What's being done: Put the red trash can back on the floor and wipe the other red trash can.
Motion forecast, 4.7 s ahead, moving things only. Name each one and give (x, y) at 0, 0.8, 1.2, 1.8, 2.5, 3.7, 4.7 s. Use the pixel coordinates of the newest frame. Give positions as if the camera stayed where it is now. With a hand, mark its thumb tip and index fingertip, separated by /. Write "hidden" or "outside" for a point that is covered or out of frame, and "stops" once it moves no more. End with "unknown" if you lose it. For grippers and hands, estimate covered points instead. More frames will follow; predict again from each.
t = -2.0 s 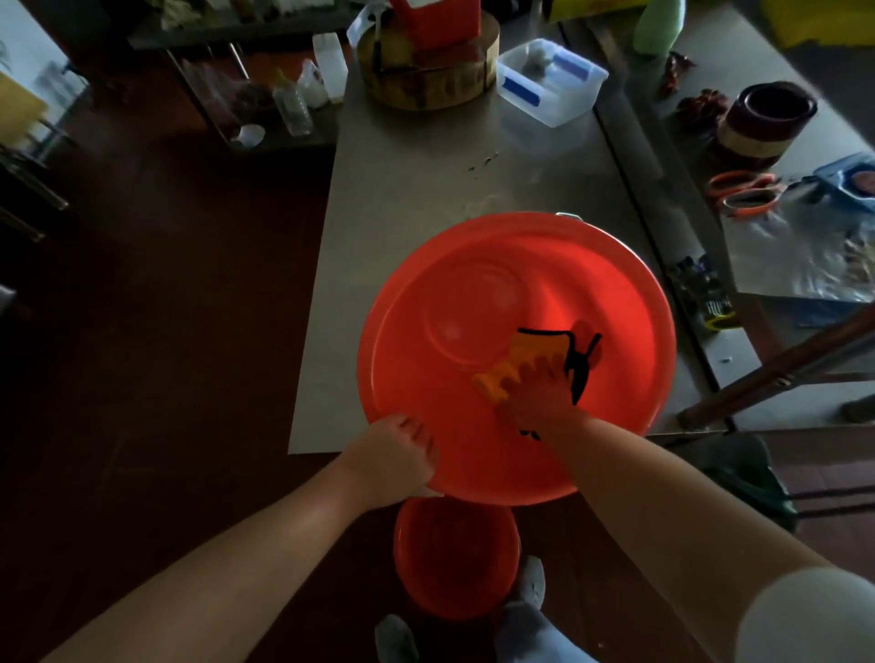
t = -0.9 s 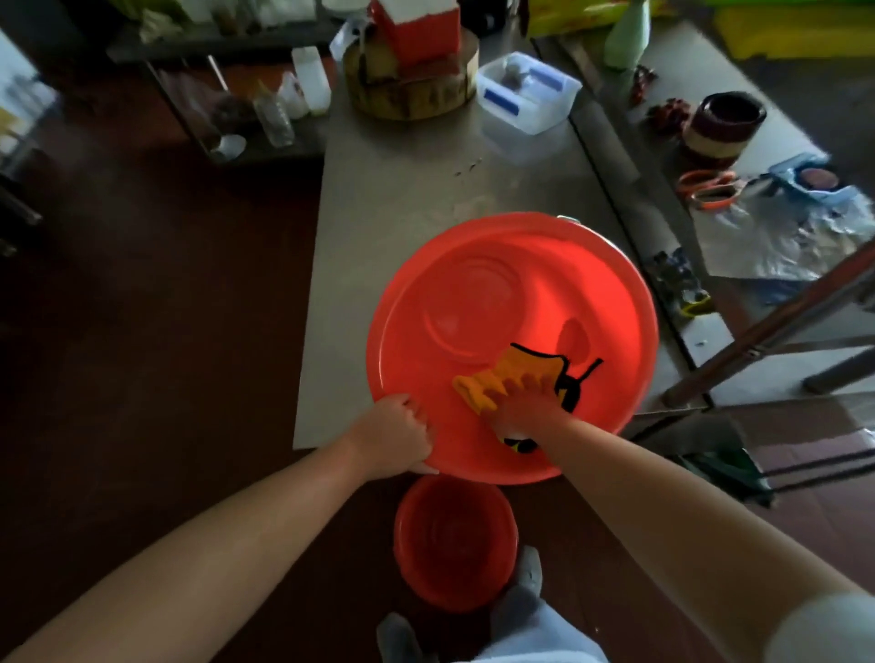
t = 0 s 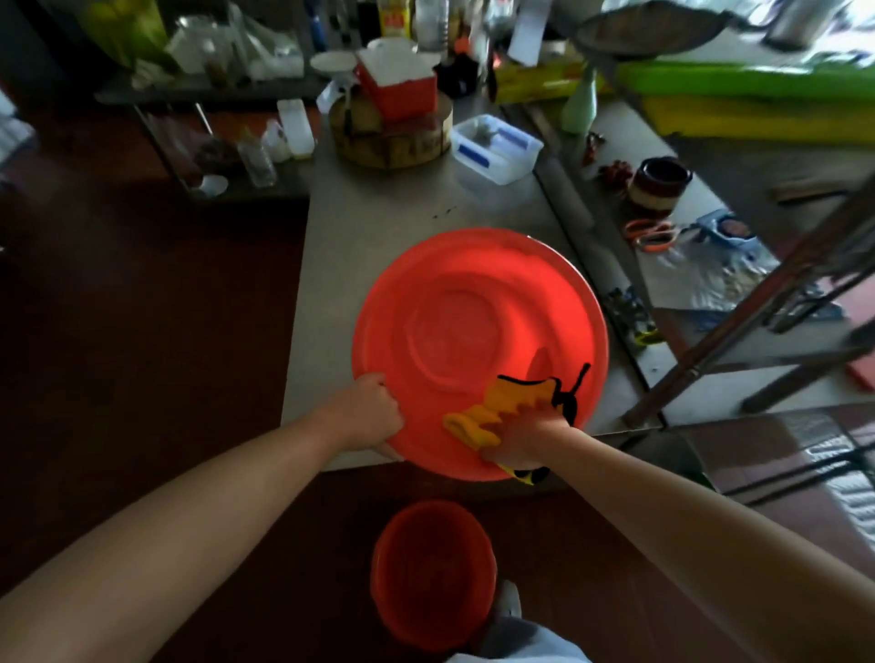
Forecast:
red plastic bucket with wire handle: (480, 353) (455, 322) (436, 320) (435, 311) (415, 310) stops
yellow cloth with black trim: (509, 413) (516, 365) (459, 305) (423, 352) (434, 346) (449, 368) (412, 373)
left hand: (394, 454)/(374, 422) (397, 408)/(386, 379) (413, 404)/(400, 385) (379, 312)/(386, 289) (349, 328)/(373, 303) (352, 314)/(356, 268) (347, 311)/(354, 269)
right hand: (478, 438)/(476, 405) (509, 381)/(511, 355) (461, 302)/(455, 307) (430, 351)/(429, 329) (391, 378)/(400, 351) (403, 383)/(424, 354) (403, 404)/(389, 372)

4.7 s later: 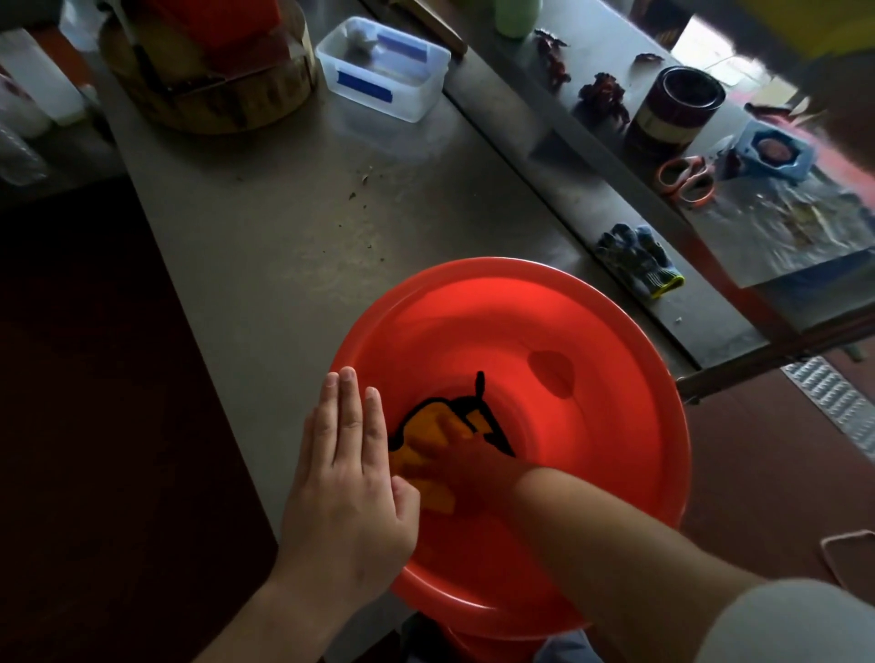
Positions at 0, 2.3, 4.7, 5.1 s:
yellow cloth with black trim: (443, 448) (460, 417) (484, 412) (492, 465)
left hand: (391, 483)/(359, 398) (406, 487)/(408, 402) stops
right hand: (453, 496)/(413, 460) (459, 463)/(430, 436) (463, 439)/(452, 388) (480, 500)/(470, 424)

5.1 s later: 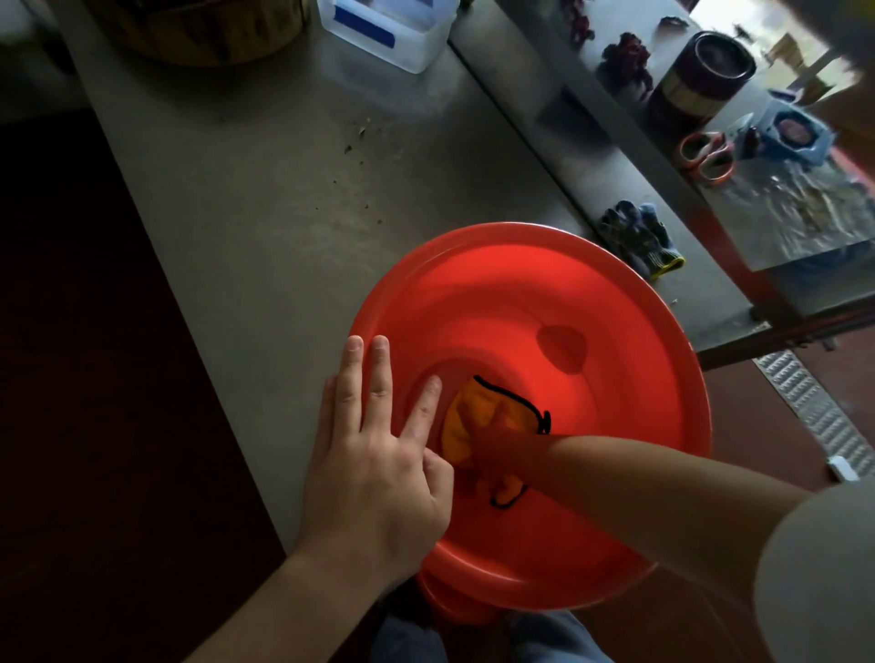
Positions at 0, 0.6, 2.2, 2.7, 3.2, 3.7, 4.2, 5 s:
red plastic bucket with wire handle: (526, 416) (531, 419) (533, 421) (532, 420) (540, 425) (581, 480) (577, 477) (528, 504)
yellow cloth with black trim: (489, 437) (446, 414) hidden (504, 443) (465, 444) (586, 341) (866, 417) (700, 506)
left hand: (420, 452)/(428, 375) (418, 455)/(427, 379) (420, 452)/(429, 379) (422, 444)/(428, 370) (425, 449)/(433, 375) (606, 569)/(587, 506) (681, 570)/(646, 529) (579, 577)/(567, 545)
right hand: (476, 471)/(467, 396) (444, 476)/(406, 432) unknown

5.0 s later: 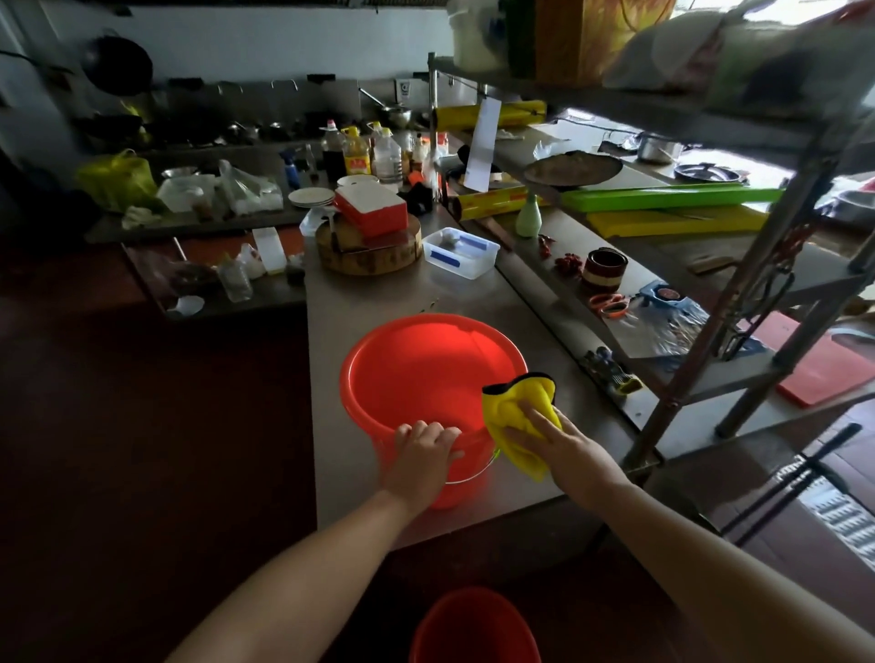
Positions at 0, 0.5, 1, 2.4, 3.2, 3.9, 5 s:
red plastic bucket with wire handle: (435, 407) (461, 457) (462, 469) (438, 461) (428, 457) (414, 468) (427, 462)
yellow cloth with black trim: (521, 420) (476, 402) (494, 397) (429, 430) (471, 410) (433, 439) (489, 446)
left hand: (459, 459)/(456, 441) (405, 383)/(403, 377) (430, 423)/(416, 377) (355, 405)/(393, 373) (354, 404)/(370, 375) (382, 376)/(393, 361) (409, 362)/(416, 353)
right hand: (575, 481)/(519, 433) (503, 466)/(464, 419) (510, 450)/(478, 401) (377, 465)/(379, 428) (439, 396)/(457, 376) (395, 449)/(402, 411) (458, 429)/(476, 410)

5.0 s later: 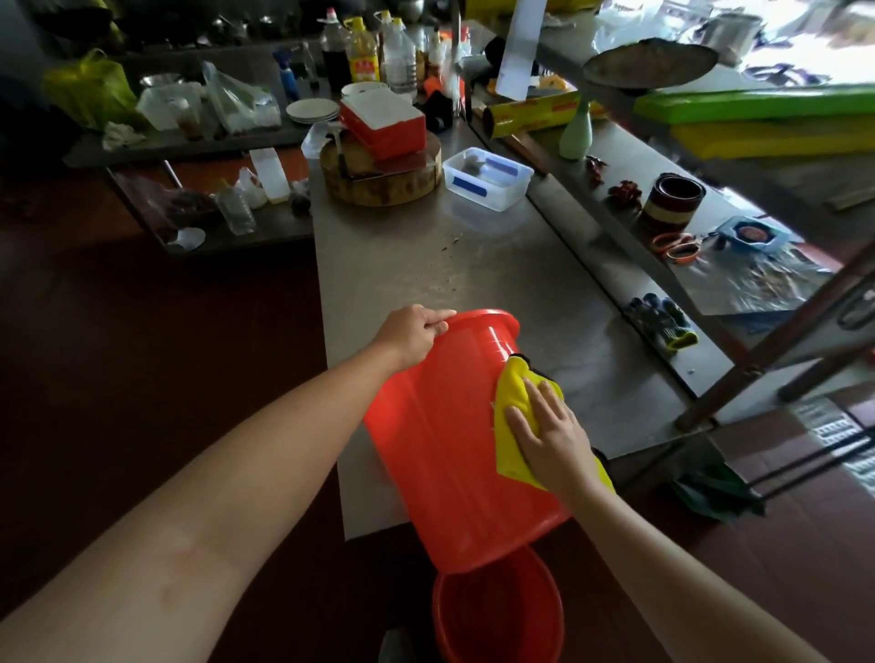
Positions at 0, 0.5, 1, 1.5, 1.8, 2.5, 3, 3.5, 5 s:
red plastic bucket with wire handle: (465, 439) (473, 435) (462, 438) (474, 432) (464, 433) (469, 436) (469, 438) (456, 438) (439, 444)
yellow cloth with black trim: (541, 427) (457, 459) (550, 439) (469, 471) (550, 463) (465, 427) (473, 447) (509, 481) (455, 389)
left hand: (444, 323)/(451, 311) (440, 323)/(448, 310) (431, 329)/(436, 315) (428, 328)/(434, 315) (430, 328)/(436, 315) (430, 329)/(436, 318) (423, 338)/(432, 320) (413, 343)/(425, 322) (374, 354)/(390, 335)
right hand: (507, 409)/(523, 380) (417, 491)/(412, 445) (531, 419)/(541, 393) (431, 498)/(425, 454) (514, 460)/(523, 416) (413, 447)/(412, 403) (425, 474)/(423, 428) (452, 496)/(451, 446) (407, 394)/(415, 352)

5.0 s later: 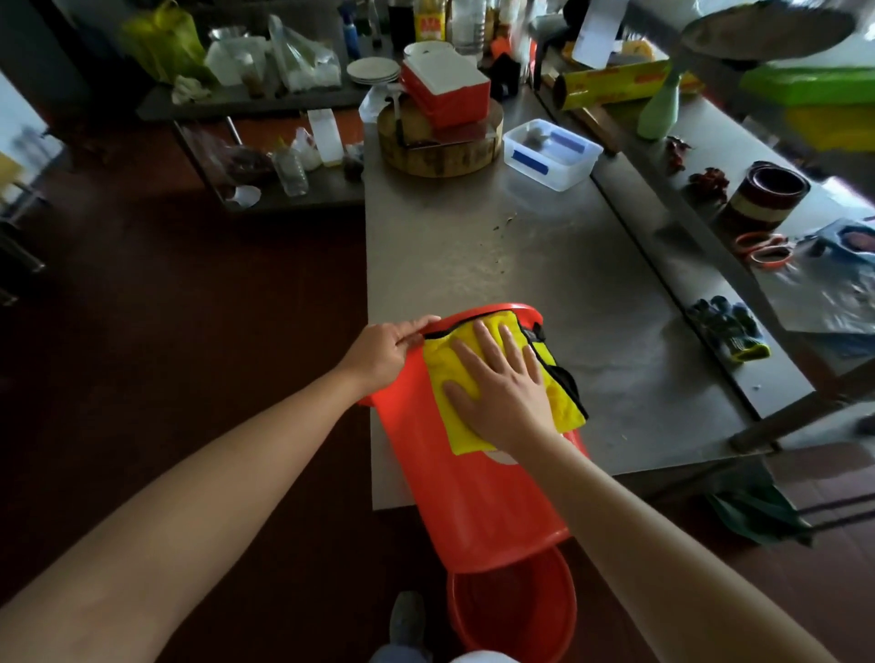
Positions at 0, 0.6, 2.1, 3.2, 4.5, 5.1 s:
red plastic bucket with wire handle: (476, 436) (495, 439) (477, 410) (480, 386) (444, 388) (427, 395)
yellow cloth with black trim: (499, 383) (544, 477) (512, 424) (515, 429) (498, 411) (470, 379)
left hand: (419, 337)/(436, 319) (522, 316)/(518, 316) (476, 290)/(479, 289) (459, 273)/(463, 270) (454, 289)/(458, 271) (393, 298)/(405, 274)
right hand: (449, 383)/(460, 339) (492, 478)/(503, 427) (461, 410)/(479, 366) (466, 421)/(480, 381) (451, 394)/(466, 354) (427, 371)/(442, 332)

